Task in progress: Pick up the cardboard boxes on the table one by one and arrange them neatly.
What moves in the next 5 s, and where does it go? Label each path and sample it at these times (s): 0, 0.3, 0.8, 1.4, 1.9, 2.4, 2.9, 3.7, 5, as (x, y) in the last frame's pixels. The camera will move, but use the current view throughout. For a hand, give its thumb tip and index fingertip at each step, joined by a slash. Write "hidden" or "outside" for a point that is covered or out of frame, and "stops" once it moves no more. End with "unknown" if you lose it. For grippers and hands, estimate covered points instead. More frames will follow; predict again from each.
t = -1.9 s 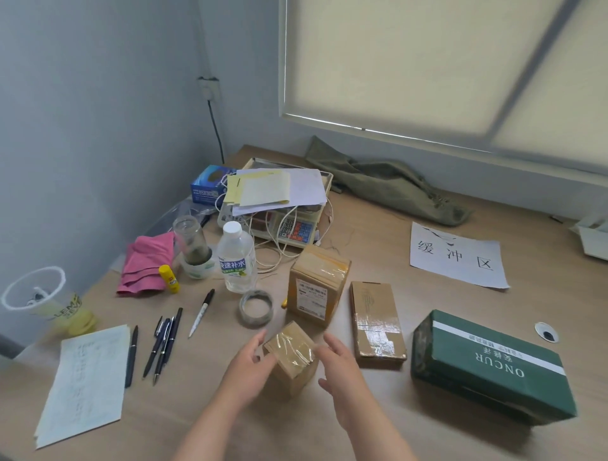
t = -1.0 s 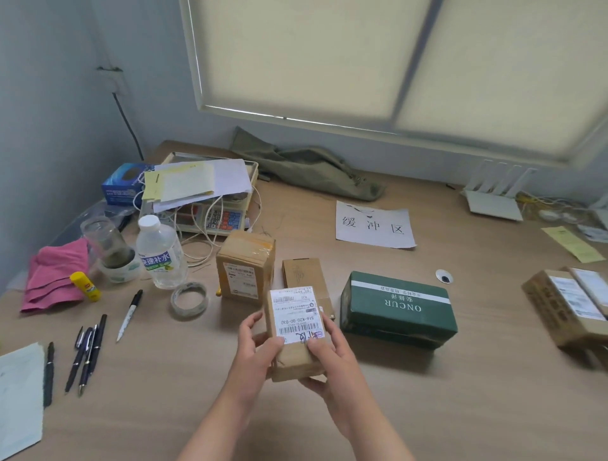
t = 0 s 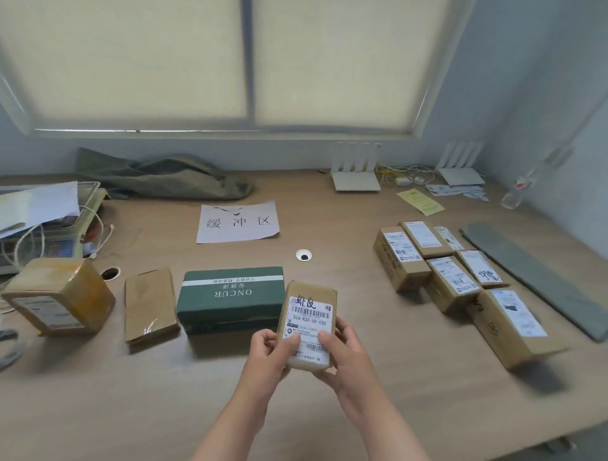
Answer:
small brown cardboard box with handwritten label: (308, 324) (345, 324) (424, 307) (435, 302) stops
green ONCUR box: (231, 298) (231, 298) (231, 298) (231, 298) (231, 298) (231, 298) (239, 297) (272, 306) (319, 314)
left hand: (300, 341)/(286, 344) (341, 341)/(329, 334) (429, 320)/(413, 313) (445, 306)/(422, 305) (425, 299)/(408, 287) (304, 296)/(298, 280) (203, 297)/(191, 282) (207, 304)/(212, 312) (266, 289)/(267, 292)
right hand: (316, 340)/(319, 320) (361, 335)/(358, 328) (443, 322)/(433, 314) (447, 315)/(447, 314) (446, 293)/(450, 286) (326, 293)/(326, 280) (274, 291)/(290, 279) (324, 288)/(319, 295) (375, 322)/(372, 307)

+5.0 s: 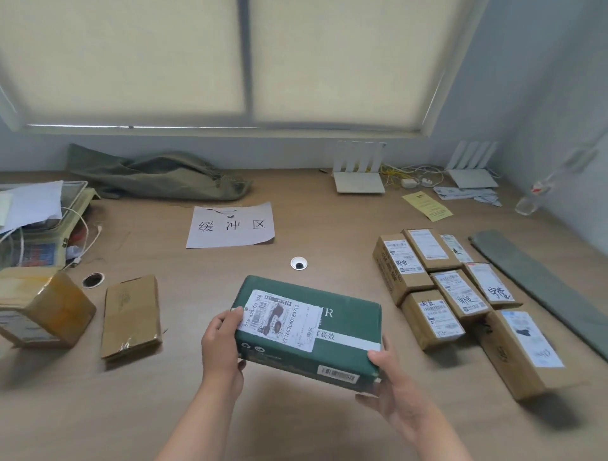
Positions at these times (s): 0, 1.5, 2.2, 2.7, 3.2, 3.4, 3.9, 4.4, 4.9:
green ONCUR box: (309, 333) (375, 299) (376, 285) stops
flat brown cardboard box: (131, 317) (131, 317) (131, 317) (131, 317) (131, 317) (142, 318) (168, 336) (219, 322) (246, 305)
left hand: (244, 312)/(245, 316) (387, 291)/(371, 280) (378, 292)/(355, 281) (245, 314)/(236, 297) (123, 329)/(118, 314) (122, 341)/(112, 324) (141, 370)/(123, 352) (201, 371)/(196, 328) (214, 330)/(240, 314)
right hand: (364, 356)/(365, 333) (403, 319)/(406, 326) (405, 316)/(397, 326) (277, 301)/(271, 298) (153, 305)/(162, 303) (133, 316)/(148, 313) (169, 348)/(176, 343) (224, 363)/(218, 346) (232, 342)/(256, 309)

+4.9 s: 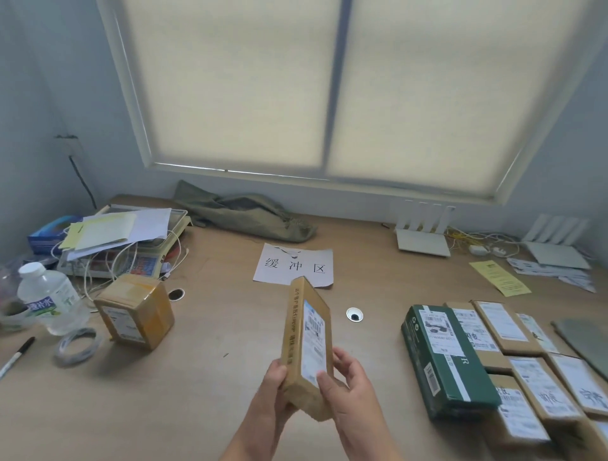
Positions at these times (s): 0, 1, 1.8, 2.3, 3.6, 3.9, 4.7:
flat brown cardboard box: (308, 347) outside outside outside hidden hidden hidden
cardboard box with yellow tape: (135, 311) (135, 311) (135, 311) (135, 311) (135, 311) (135, 311) (130, 323)
left hand: (291, 365)/(309, 355) outside outside outside (144, 365)/(142, 344) (96, 332)/(93, 312) (88, 314)/(96, 292)
right hand: (306, 381)/(323, 354) outside outside outside (174, 346)/(179, 336) (133, 324)/(141, 315) (127, 317)/(136, 299)

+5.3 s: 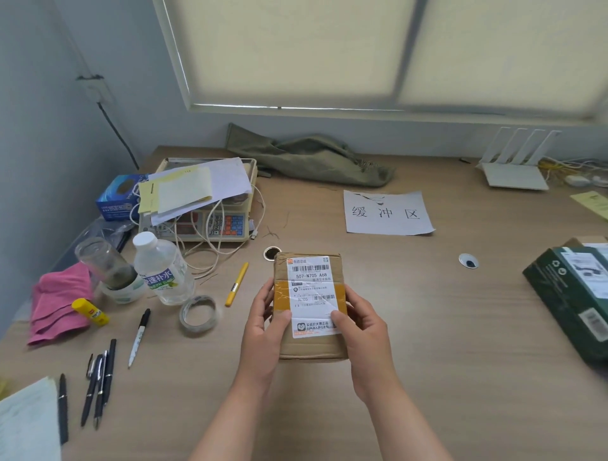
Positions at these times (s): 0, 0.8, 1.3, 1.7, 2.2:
cardboard box with yellow tape: (310, 305) (538, 380) outside outside outside
left hand: (291, 312)/(280, 278) (556, 396)/(524, 353) outside outside outside
right hand: (332, 316)/(337, 287) (594, 404)/(593, 365) outside outside outside

